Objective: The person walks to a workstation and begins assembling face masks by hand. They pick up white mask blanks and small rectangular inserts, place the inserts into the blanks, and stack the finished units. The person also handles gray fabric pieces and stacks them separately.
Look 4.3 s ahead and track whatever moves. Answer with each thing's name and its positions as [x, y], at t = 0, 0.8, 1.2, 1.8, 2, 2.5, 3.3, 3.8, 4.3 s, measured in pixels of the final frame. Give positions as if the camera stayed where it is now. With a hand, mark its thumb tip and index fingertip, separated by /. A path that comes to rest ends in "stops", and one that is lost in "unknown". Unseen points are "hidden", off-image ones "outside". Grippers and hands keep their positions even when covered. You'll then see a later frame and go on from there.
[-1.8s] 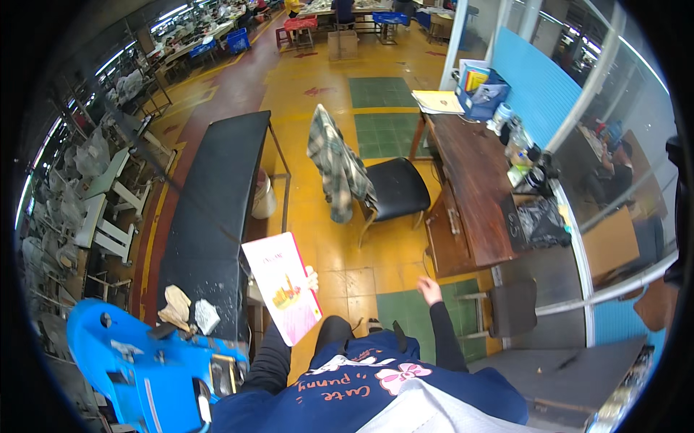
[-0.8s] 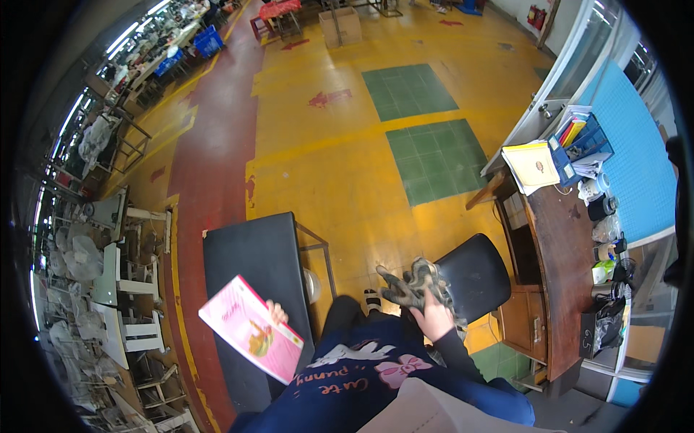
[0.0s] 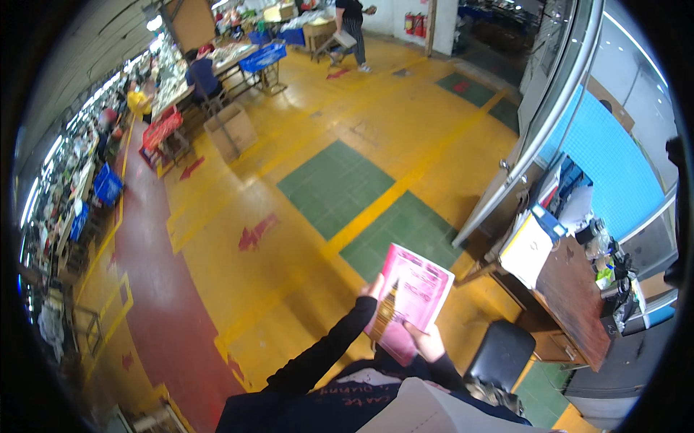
pink notebook: [410, 301] [378, 177] [366, 129] [352, 78] [358, 82] [342, 61] [326, 43] [285, 35] [307, 31]
left hand: [378, 275]/[381, 284] [298, 207]/[298, 212] [295, 160]/[294, 164] [299, 103]/[297, 107] [297, 92]/[299, 97] [305, 69]/[303, 76] [303, 44]/[302, 45] [281, 48]/[281, 50] [285, 42]/[286, 43]
right hand: [404, 325]/[405, 315] [383, 186]/[385, 188] [384, 172]/[388, 178] [351, 79]/[354, 81] [356, 83]/[361, 85] [340, 61]/[343, 63] [327, 42]/[329, 44] [291, 33]/[289, 34] [307, 32]/[309, 32]

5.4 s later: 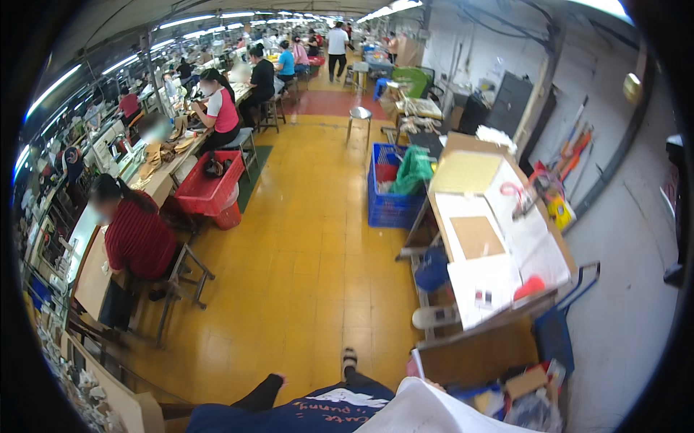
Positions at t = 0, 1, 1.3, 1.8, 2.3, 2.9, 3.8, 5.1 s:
pink notebook: hidden hidden hidden [353, 131] [351, 108] [350, 90] [355, 85] [344, 63]
left hand: [293, 380]/[294, 383] [292, 205]/[295, 210] [294, 194]/[296, 198] [284, 160]/[283, 164] [315, 116]/[315, 117] [301, 111]/[301, 112] [313, 92]/[313, 94] [318, 74]/[318, 75]
right hand: [417, 386]/[420, 380] [380, 251]/[383, 259] [367, 207]/[371, 215] [354, 140]/[358, 141] [355, 143]/[358, 147] [350, 96]/[353, 98] [356, 89]/[359, 90] [346, 67]/[347, 67]

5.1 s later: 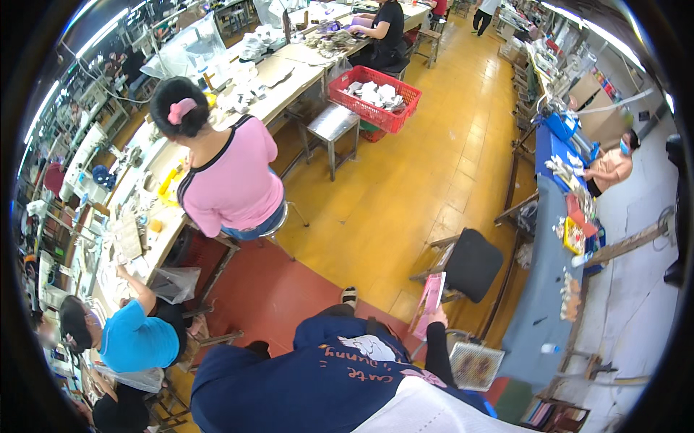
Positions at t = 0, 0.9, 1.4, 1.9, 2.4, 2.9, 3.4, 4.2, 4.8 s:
pink notebook: [427, 305] [412, 152] [383, 126] [336, 74] [293, 58] stops
left hand: [285, 328]/[284, 328] [352, 203]/[354, 206] [320, 153]/[323, 155] [301, 146]/[304, 146] [308, 96]/[305, 101] [288, 99]/[291, 102] [282, 90]/[273, 85] [276, 85]/[271, 82] [185, 138]/[173, 136]
right hand: [429, 313]/[437, 303] [418, 162]/[418, 156] [390, 141]/[395, 137] [345, 76]/[346, 72] [302, 65]/[302, 65] [309, 83]/[304, 84] [310, 87]/[306, 86] [288, 80]/[285, 78] [291, 80]/[288, 79]

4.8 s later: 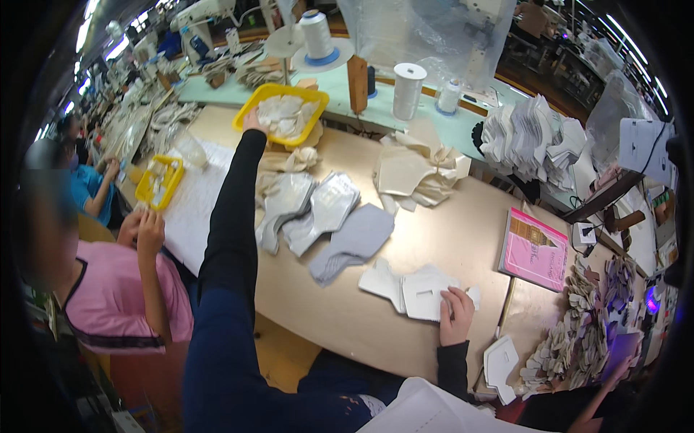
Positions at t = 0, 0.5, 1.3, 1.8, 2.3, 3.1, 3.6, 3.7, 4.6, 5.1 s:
bunch of small white inserts: hidden hidden [273, 105] [329, 132] [470, 254] [468, 254] [461, 256] [466, 259] stops
small rectangular printed insert: hidden hidden hidden hidden hidden [453, 247] [442, 239] [441, 253] [399, 336] [405, 346]
white blank with rectangular slot: [429, 294] [429, 294] [429, 294] [429, 294] [429, 294] [429, 301] [427, 301] [427, 301] [456, 358] [447, 352]
left hand: [267, 125]/[258, 104] [271, 135]/[291, 97] [270, 103]/[280, 96] [323, 136]/[332, 129] [456, 264]/[475, 237] [458, 250]/[459, 245] [437, 232]/[437, 227] [432, 248]/[432, 239] [386, 353]/[397, 342] [397, 346]/[396, 337]
right hand: [444, 303]/[445, 295] [445, 310]/[445, 303] [447, 309]/[446, 303] [440, 303]/[441, 295] [432, 302]/[446, 287] [450, 295]/[460, 285] [459, 267]/[462, 259] [466, 276]/[475, 263] [469, 367]/[473, 353] [442, 361]/[447, 349]

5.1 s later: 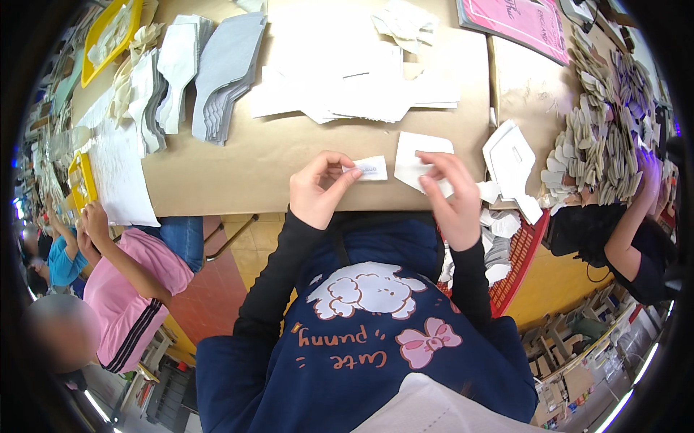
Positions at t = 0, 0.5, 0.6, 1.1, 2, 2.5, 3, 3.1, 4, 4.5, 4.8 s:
small rectangular printed insert: [367, 169] [387, 185] [390, 178] [385, 186] [396, 194] [390, 177] [357, 174] stops
left hand: [355, 173]/[348, 161] [366, 171]/[362, 159] [375, 180]/[371, 176] [386, 197]/[379, 200] [374, 207]/[376, 205] [377, 186]/[379, 173] [345, 176]/[340, 169] [341, 174]/[335, 168] [345, 183]/[344, 171] [372, 208]/[356, 171] [379, 208]/[374, 174]
right hand: [424, 178]/[425, 157] [406, 185]/[403, 187] [408, 186]/[407, 186] [396, 203]/[394, 197] [409, 187]/[404, 190] [413, 184]/[407, 178] [370, 177]/[375, 178] [369, 176]/[375, 179] [372, 179]/[383, 186] [439, 168]/[456, 150] [450, 167]/[459, 158]

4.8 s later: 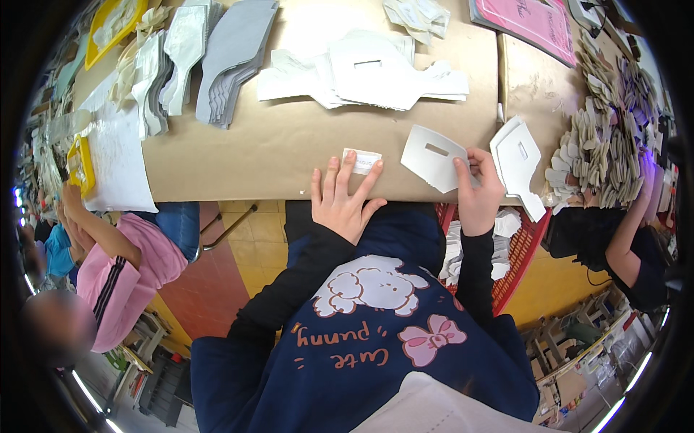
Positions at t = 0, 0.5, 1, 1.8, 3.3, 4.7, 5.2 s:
white blank with rectangular slot: [436, 158] [363, 175] [363, 171] [364, 171] [376, 175] stops
left hand: [382, 200]/[379, 164] [336, 172]/[335, 166] [344, 165]/[340, 160] [343, 165]/[341, 160] [351, 167]/[341, 154] [353, 168]/[352, 164] [353, 167]/[352, 164]
right hand: [456, 160]/[466, 152] [388, 175]/[394, 161] [387, 173]/[391, 167] [387, 174]/[390, 168] [398, 179]/[396, 168] [399, 177]/[398, 165] [398, 176]/[395, 162]

